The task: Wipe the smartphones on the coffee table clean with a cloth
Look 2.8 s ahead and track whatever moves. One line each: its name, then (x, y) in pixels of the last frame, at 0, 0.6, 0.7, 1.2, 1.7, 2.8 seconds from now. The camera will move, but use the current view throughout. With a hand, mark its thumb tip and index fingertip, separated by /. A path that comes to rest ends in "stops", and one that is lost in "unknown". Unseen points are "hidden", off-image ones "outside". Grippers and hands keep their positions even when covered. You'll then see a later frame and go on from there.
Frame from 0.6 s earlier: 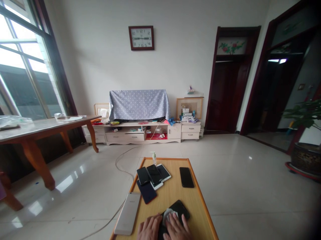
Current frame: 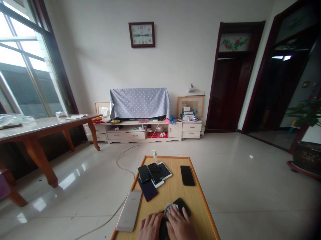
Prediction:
white wiping cloth: (170, 209) (173, 215) (176, 217) (173, 207) (176, 212) (165, 218)
right hand: (167, 222)/(165, 213) (175, 230)/(168, 221) (181, 230)/(172, 223) (170, 220)/(167, 209) (178, 221)/(173, 220) (166, 216)/(163, 217)

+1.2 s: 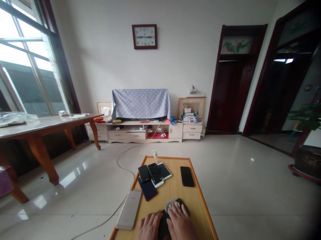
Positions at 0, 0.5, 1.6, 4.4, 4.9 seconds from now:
white wiping cloth: (172, 206) (175, 211) (165, 217) hidden (171, 200)
right hand: (169, 219)/(166, 208) (177, 220)/(172, 219) (165, 214)/(163, 216) unknown

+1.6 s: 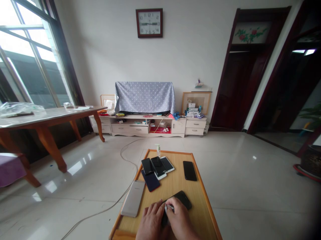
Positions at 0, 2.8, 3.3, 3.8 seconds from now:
white wiping cloth: (169, 208) hidden (174, 193) (163, 196)

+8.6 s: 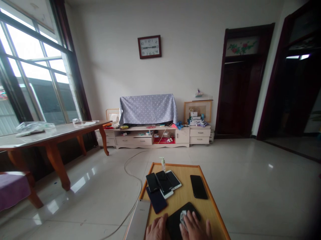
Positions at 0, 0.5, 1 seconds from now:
white wiping cloth: (184, 217) (185, 211) (181, 207)
right hand: (181, 225)/(181, 217) (182, 219)/(182, 212) (178, 213)/(176, 208)

